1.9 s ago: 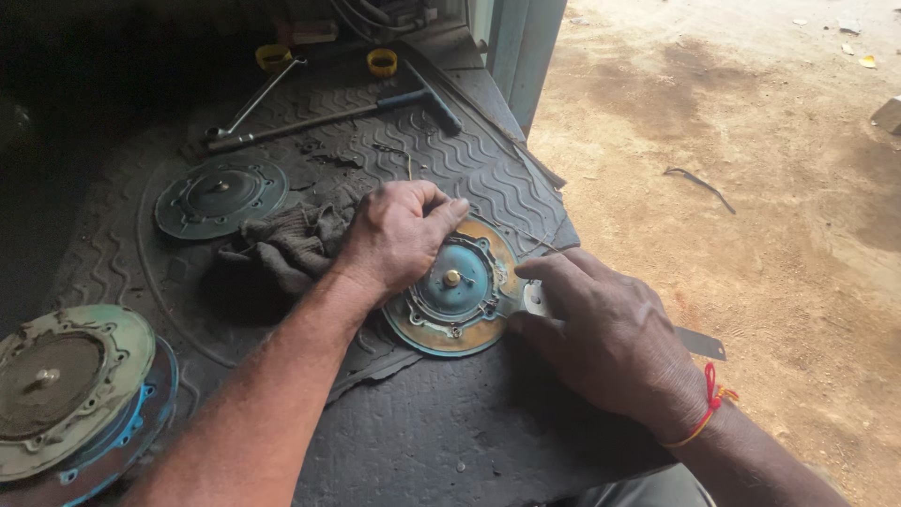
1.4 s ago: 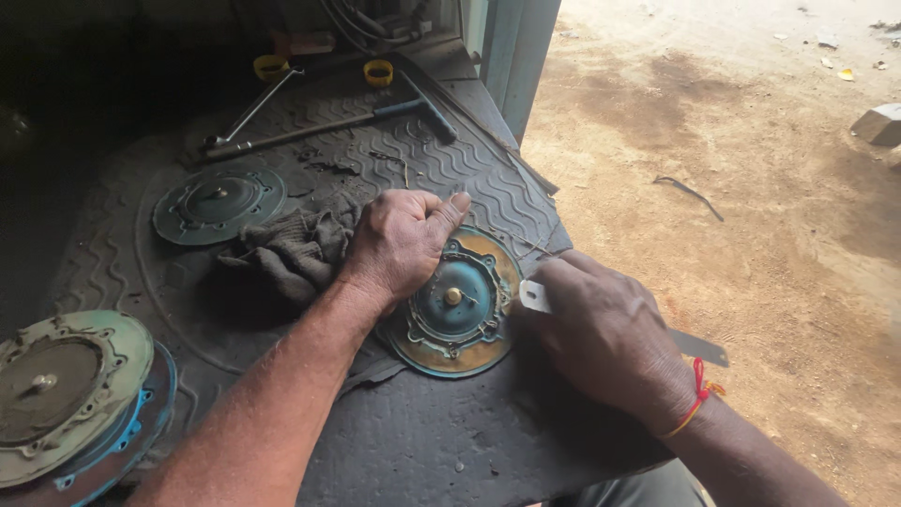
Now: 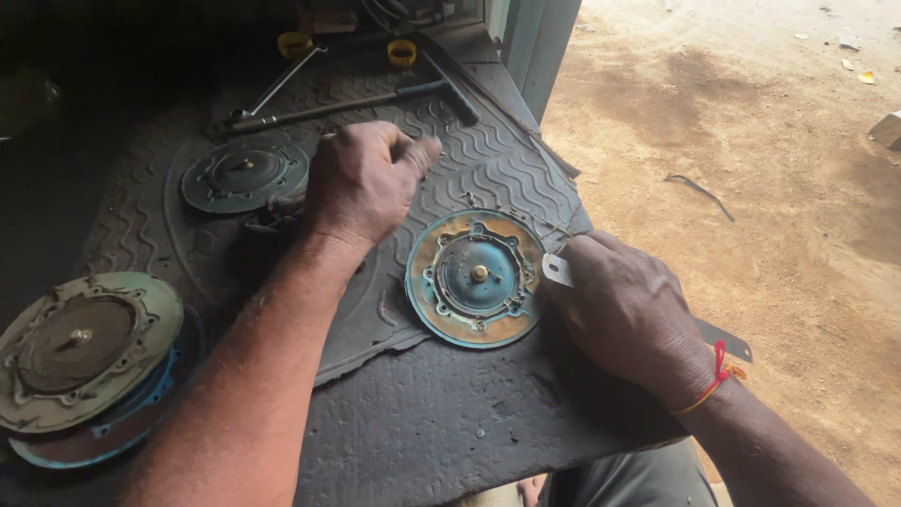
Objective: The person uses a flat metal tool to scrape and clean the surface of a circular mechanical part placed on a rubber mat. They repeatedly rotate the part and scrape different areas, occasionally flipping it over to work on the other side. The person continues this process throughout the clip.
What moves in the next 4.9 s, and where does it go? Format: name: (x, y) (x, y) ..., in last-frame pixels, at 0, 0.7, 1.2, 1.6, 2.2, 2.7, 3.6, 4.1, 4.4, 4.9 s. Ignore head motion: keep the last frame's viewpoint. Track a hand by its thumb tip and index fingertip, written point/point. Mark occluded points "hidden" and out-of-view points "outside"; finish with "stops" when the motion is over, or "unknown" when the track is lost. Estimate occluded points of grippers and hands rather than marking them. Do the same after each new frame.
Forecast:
round blue and orange metal cover with brass stud: (477, 279) (477, 279) (473, 285) (480, 288) (480, 288) (431, 235) (325, 139) (327, 137) (304, 112) (374, 188)
flat metal hacksaw blade: (646, 310) (638, 305) (637, 297) (647, 306) (645, 306) (619, 302) (568, 293) (502, 299) (602, 156) (475, 230)
dark crumpled rag: (282, 225) (282, 225) (282, 225) (282, 225) (282, 225) (282, 225) (282, 225) (282, 225) (282, 225) (318, 224)
left hand: (441, 147)/(413, 172) (516, 225)/(518, 209) (512, 214)/(496, 221) (477, 156)/(460, 185) (488, 220)/(478, 216) (428, 149)/(432, 168) (255, 69)/(258, 80) (253, 84)/(255, 88) (210, 69)/(216, 65) (349, 93)/(381, 114)
right hand: (554, 282)/(581, 278) (562, 281)/(573, 272) (561, 279)/(567, 265) (567, 278)/(575, 274) (562, 283)/(579, 275) (634, 203)/(620, 201) (482, 282)/(449, 248) (400, 317)/(372, 300) (548, 164)/(563, 160) (376, 72)/(364, 56)

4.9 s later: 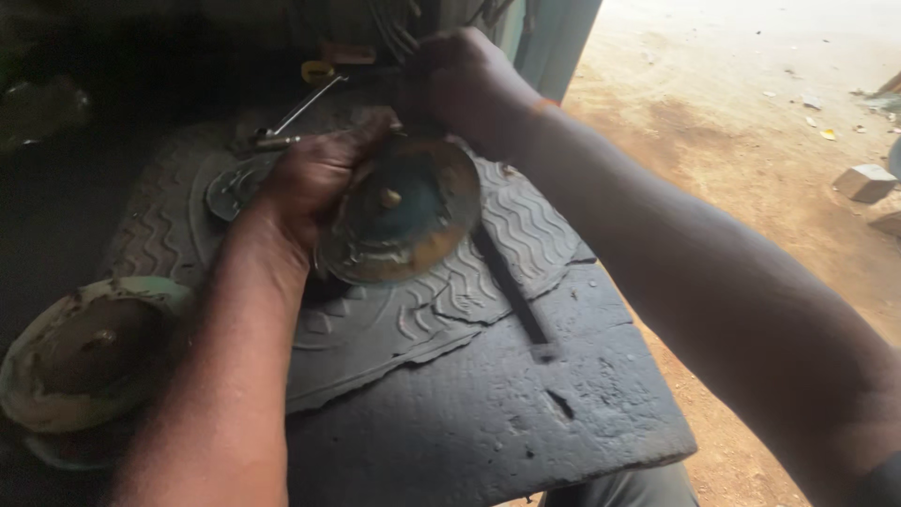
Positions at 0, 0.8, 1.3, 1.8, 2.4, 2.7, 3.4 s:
round blue and orange metal cover with brass stud: (398, 206) (310, 156) (293, 150) (352, 184) (332, 157) (313, 156) (402, 245)
flat metal hacksaw blade: (490, 251) (327, 223) (314, 217) (351, 249) (343, 224) (327, 214) (403, 267)
dark crumpled rag: (360, 241) (392, 238) (470, 135) (411, 196) (598, 176) (325, 280) (575, 190)
left hand: (379, 116)/(406, 137) (292, 97)/(313, 119) (278, 90)/(300, 116) (325, 127)/(355, 144) (312, 101)/(337, 133) (293, 94)/(305, 132) (397, 168)/(404, 192)
right hand: (403, 98)/(393, 82) (418, 239)/(386, 219) (506, 101)/(478, 86) (393, 200)/(378, 189) (592, 182)/(568, 196) (371, 295)/(332, 279) (564, 201)/(565, 196)

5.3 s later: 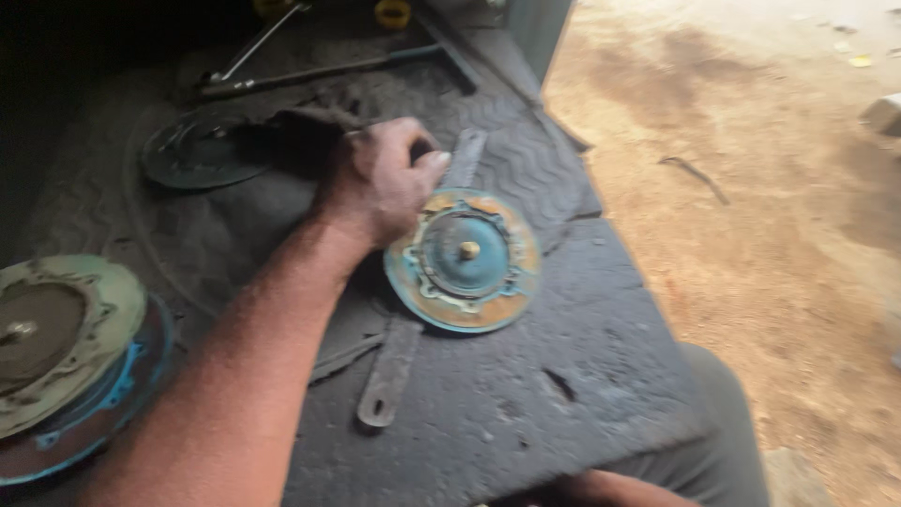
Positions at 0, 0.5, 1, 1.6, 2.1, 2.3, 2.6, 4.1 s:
round blue and orange metal cover with brass stud: (465, 259) (478, 299) (478, 299) (478, 299) (478, 299) (478, 299) (478, 299) (462, 317)
left hand: (447, 150)/(430, 149) (464, 166)/(448, 169) (468, 159)/(451, 167) (463, 180)/(447, 185) (453, 184)/(436, 189) (449, 187)/(432, 192) (440, 193)/(430, 197) (452, 273)/(451, 231)

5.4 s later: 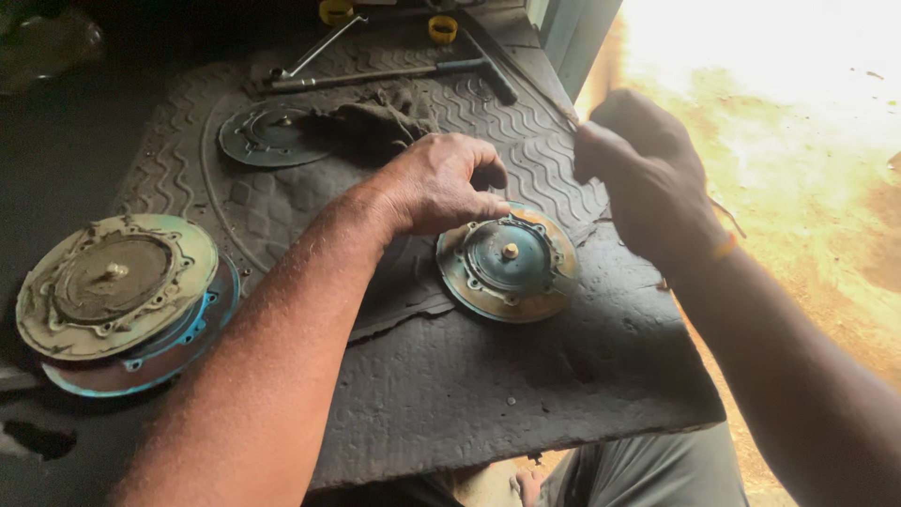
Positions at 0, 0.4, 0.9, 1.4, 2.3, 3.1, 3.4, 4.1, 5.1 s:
round blue and orange metal cover with brass stud: (507, 261) (510, 259) (513, 265) (520, 270) (525, 258) (538, 261) (540, 259) (533, 232) (531, 239)
flat metal hacksaw blade: (605, 134) (742, 189) (715, 383) (683, 398) (693, 408) (734, 381) (708, 404) (740, 366) (684, 379)
left hand: (508, 213)/(500, 184) (506, 214)/(489, 187) (505, 213)/(475, 198) (510, 227)/(470, 197) (522, 204)/(470, 185) (507, 192)/(481, 180) (568, 278)/(573, 218) (522, 264)/(540, 189) (546, 272)/(500, 180)
right hand: (582, 133)/(579, 140) (597, 227)/(587, 216) (573, 308)/(572, 297) (543, 304)/(526, 290) (588, 314)/(582, 302) (613, 271)/(607, 249) (614, 304)/(600, 278) (612, 281)/(606, 267) (590, 283)/(573, 259)

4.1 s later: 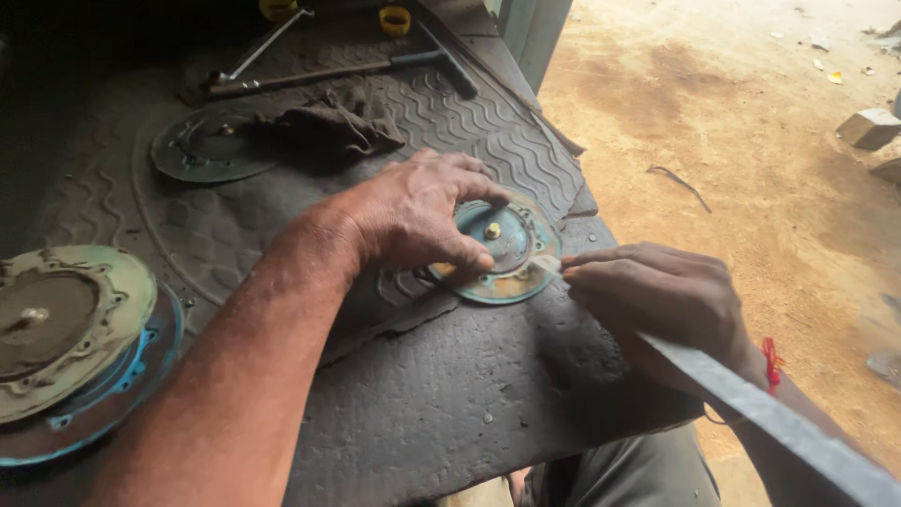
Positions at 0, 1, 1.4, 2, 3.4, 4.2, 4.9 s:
round blue and orange metal cover with brass stud: (493, 244) (492, 249) (493, 244) (498, 242) (500, 242) (535, 270) (535, 270)
flat metal hacksaw blade: (711, 375) (656, 388) (647, 380) (651, 383) (675, 382) (824, 211) (750, 158)
left hand: (485, 276)/(500, 194) (511, 282)/(458, 186) (514, 282)/(458, 189) (510, 281)/(455, 189) (512, 282)/(455, 188) (513, 219)/(461, 186) (580, 184)/(559, 222)
right hand: (578, 291)/(570, 277) (556, 293)/(537, 269) (543, 283)/(521, 265) (547, 287)/(532, 270) (551, 286)/(537, 269) (717, 260)/(708, 244) (705, 205)/(688, 205)

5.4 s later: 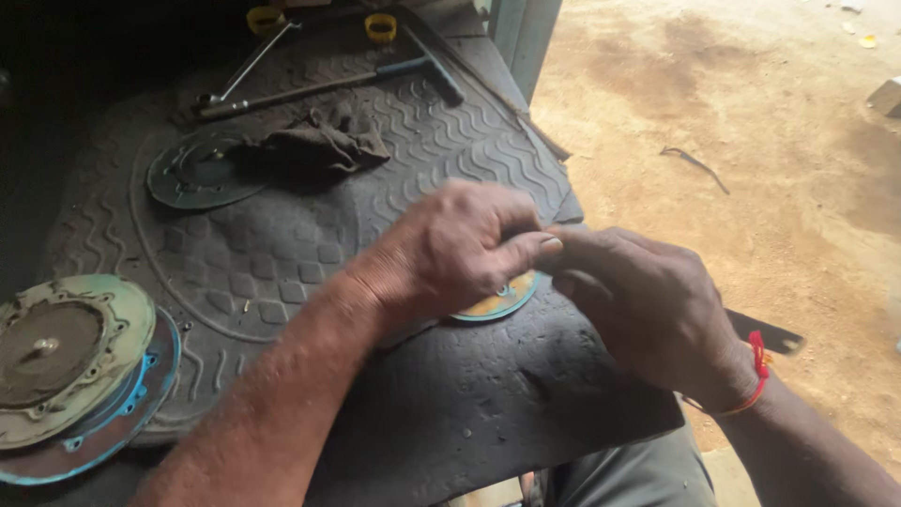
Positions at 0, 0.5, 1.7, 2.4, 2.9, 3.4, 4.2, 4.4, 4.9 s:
round blue and orange metal cover with brass stud: (493, 296) (481, 258) (495, 259) (493, 253) (495, 256) (492, 258) (482, 270) stops
flat metal hacksaw blade: (648, 297) (660, 261) (644, 253) (640, 249) (640, 253) (650, 255) (703, 306) (738, 340) (715, 314)
left hand: (553, 250)/(525, 248) (475, 310)/(478, 201) (475, 314)/(482, 198) (478, 312)/(481, 201) (476, 315)/(477, 199) (472, 311)/(478, 201) (485, 256)/(442, 183) (471, 312)/(484, 216) (508, 292)/(470, 200)
right hand: (558, 276)/(546, 231) (539, 247)/(527, 222) (536, 250)/(524, 229) (537, 253)/(524, 232) (537, 255)/(524, 237) (537, 252)/(520, 230) (564, 249)/(560, 226) (587, 300)/(571, 260) (565, 272)/(547, 252)

